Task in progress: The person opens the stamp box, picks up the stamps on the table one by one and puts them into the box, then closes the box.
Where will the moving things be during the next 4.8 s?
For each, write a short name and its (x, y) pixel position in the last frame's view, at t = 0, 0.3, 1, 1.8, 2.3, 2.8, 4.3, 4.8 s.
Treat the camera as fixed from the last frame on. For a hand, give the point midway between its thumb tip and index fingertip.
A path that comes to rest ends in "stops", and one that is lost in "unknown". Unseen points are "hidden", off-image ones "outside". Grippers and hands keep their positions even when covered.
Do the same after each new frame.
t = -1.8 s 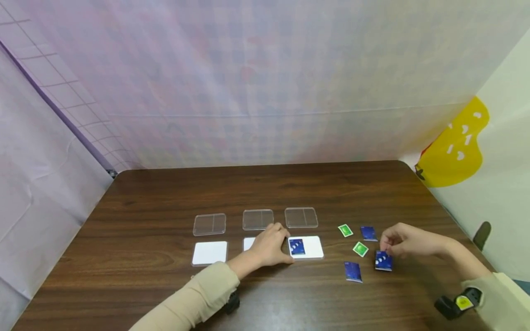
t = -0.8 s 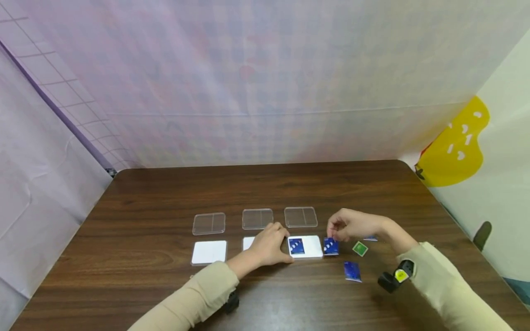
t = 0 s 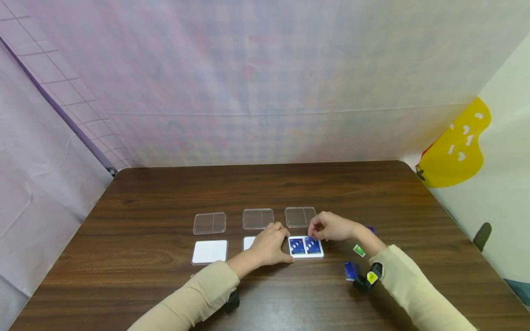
dark blue stamp: (351, 270) (351, 270) (351, 270) (351, 270) (351, 270) (352, 271) (320, 254) (288, 244)
left hand: (299, 246) (298, 247) (299, 246) (271, 241) (256, 245) stops
right hand: (319, 235) (318, 236) (318, 236) (342, 235) (359, 256) (356, 268) (326, 244) (295, 235)

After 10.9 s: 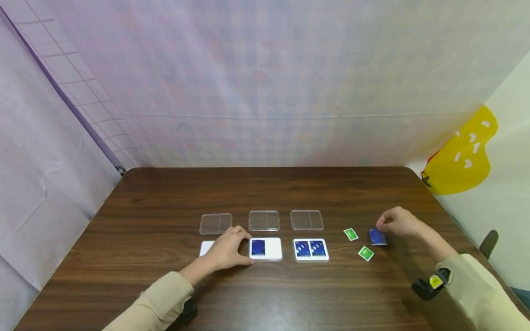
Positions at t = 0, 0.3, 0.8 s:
dark blue stamp: (378, 237) (374, 234) (346, 227)
right hand: (383, 228) (377, 224) (352, 218)

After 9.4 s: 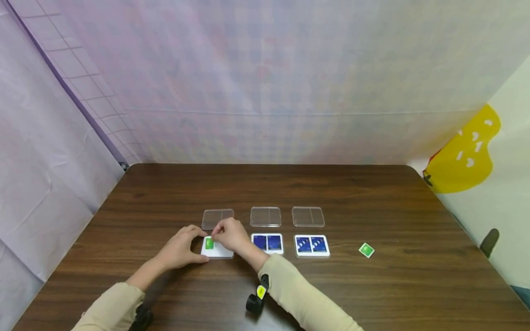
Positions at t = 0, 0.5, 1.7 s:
right hand: (222, 235) (223, 236) (243, 224)

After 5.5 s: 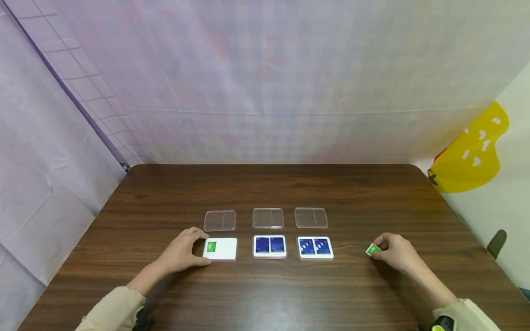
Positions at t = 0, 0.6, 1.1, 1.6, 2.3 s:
green stamp with white border: (373, 249) (373, 253) (358, 246) (330, 236) hidden
right hand: (377, 249) (380, 246) (365, 238) (338, 228) unknown

